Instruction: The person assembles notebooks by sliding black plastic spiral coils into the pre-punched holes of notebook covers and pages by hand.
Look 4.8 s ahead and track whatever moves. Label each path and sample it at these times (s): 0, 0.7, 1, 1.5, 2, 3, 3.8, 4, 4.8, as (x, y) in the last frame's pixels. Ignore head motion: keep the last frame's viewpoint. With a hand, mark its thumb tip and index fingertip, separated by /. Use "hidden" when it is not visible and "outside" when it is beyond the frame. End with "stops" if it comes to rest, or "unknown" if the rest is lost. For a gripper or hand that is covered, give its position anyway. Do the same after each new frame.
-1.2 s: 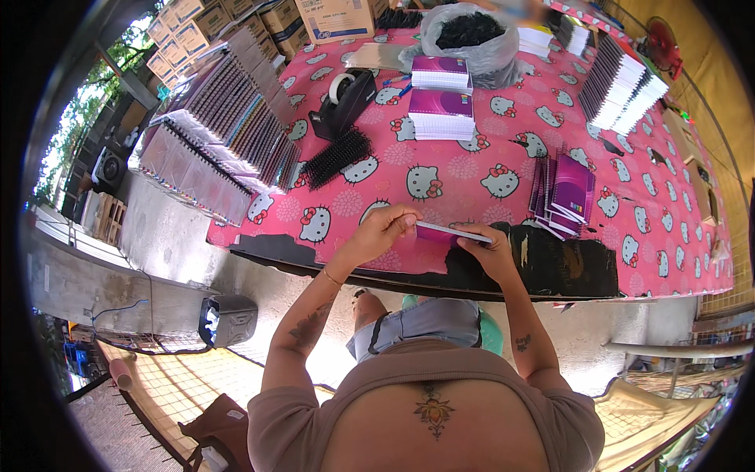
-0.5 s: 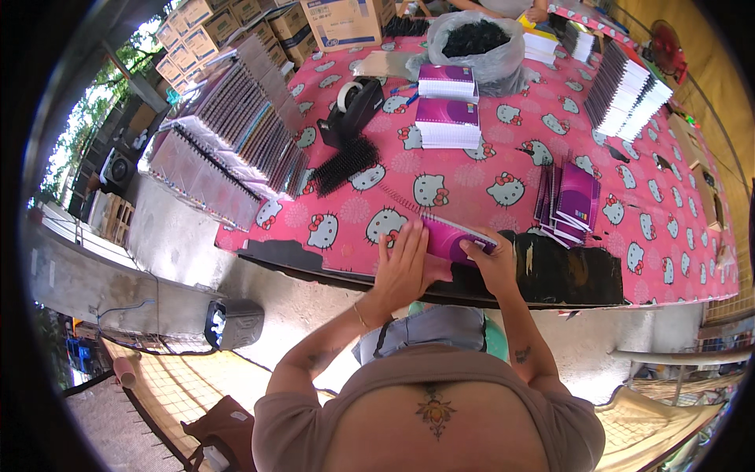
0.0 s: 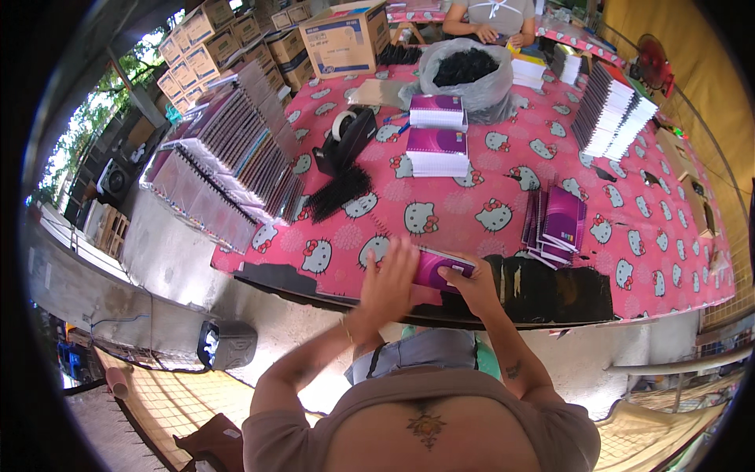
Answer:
purple notebook: (439, 268) (437, 274) (439, 276) (439, 283) (442, 284) (567, 215) stops
black spiral coil: (394, 238) (432, 266) (436, 270) (441, 274) (445, 273) (551, 212) stops
left hand: (429, 282)/(408, 239) (445, 287)/(429, 240) (448, 303)/(432, 256) (441, 284)/(440, 260) (443, 280)/(442, 270) (436, 157)/(440, 146) (436, 153)/(437, 145) (436, 155)/(437, 147) (436, 149)/(437, 144)
right hand: (438, 273)/(436, 260) (437, 278)/(433, 260) (434, 285)/(429, 265) (430, 287)/(428, 273) (459, 278)/(455, 269) (574, 219)/(589, 205) (477, 223)/(486, 201) (468, 192)/(479, 172) (464, 163)/(470, 154)

